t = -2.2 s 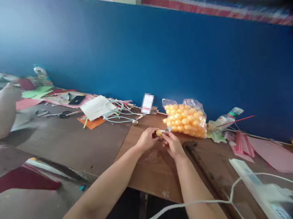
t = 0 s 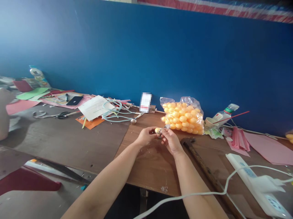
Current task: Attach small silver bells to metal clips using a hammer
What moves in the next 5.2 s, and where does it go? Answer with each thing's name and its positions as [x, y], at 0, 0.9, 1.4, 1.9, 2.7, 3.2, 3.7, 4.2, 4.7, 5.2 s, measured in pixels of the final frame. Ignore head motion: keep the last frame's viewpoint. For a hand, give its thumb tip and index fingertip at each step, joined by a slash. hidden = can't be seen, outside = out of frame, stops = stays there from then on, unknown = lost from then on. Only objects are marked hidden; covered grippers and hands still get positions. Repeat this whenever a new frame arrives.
small yellow bead with silver bell and clip: [158, 130] [158, 131] [158, 132] [158, 130] [158, 131] [149, 124] [151, 125] stops
left hand: [161, 136]/[161, 129] [161, 135]/[162, 129] [161, 135]/[162, 130] [160, 133]/[158, 127] [161, 135]/[161, 129] [151, 124]/[150, 123] [153, 125]/[151, 123] [154, 127]/[152, 124] stops
right hand: [162, 129]/[162, 130] [160, 130]/[159, 131] [160, 131]/[159, 131] [163, 128]/[160, 131] [160, 130]/[158, 131] [158, 133]/[156, 132] [157, 134]/[157, 135] stops

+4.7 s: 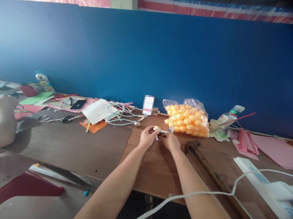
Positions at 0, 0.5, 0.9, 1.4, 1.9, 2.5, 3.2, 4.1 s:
right hand: [159, 136]/[160, 137] [160, 137]/[159, 138] [161, 137]/[160, 138] [161, 137]/[160, 138] [162, 137]/[160, 139] [165, 132]/[164, 134] [170, 134]/[169, 134] [158, 166]/[158, 168]

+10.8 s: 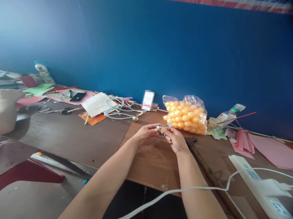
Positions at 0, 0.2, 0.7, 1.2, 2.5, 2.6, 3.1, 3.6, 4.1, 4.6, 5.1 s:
claw hammer with wooden handle: [205, 167] [205, 167] [205, 167] [205, 167] [205, 167] [205, 167] [205, 167] [205, 167] [205, 167] [199, 158] [177, 154]
right hand: [164, 129]/[164, 130] [164, 130]/[164, 131] [164, 129]/[164, 131] [164, 129]/[164, 130] [163, 129]/[164, 131] [163, 130]/[164, 131] [163, 131]/[165, 131] [165, 128]/[166, 130] [176, 125]/[175, 126] [201, 162]/[203, 160] [176, 153]/[173, 151]

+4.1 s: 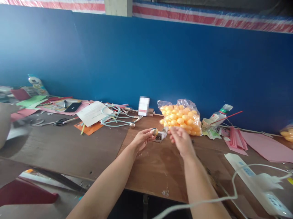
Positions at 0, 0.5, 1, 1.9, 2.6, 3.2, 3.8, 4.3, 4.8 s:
claw hammer with wooden handle: [202, 167] [197, 159] [174, 157] [172, 158] [168, 159] [167, 159] [165, 159] [166, 156] [166, 161]
right hand: [171, 128]/[170, 129] [199, 163]/[200, 161] [173, 156]/[170, 154] [171, 159]/[170, 154] [169, 160]/[167, 156] [168, 160]/[166, 155] [167, 159]/[165, 155] [167, 157]/[166, 153] [167, 161]/[165, 156]

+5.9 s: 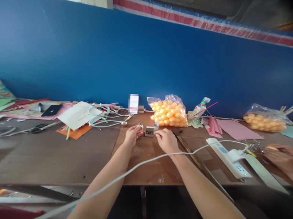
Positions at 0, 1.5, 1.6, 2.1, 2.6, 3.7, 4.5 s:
left hand: [140, 125]/[139, 127] [141, 126]/[142, 125] [141, 126]/[141, 124] [144, 126]/[143, 123] [145, 126]/[144, 122] stops
right hand: [158, 135]/[156, 134] [149, 124]/[150, 124] stops

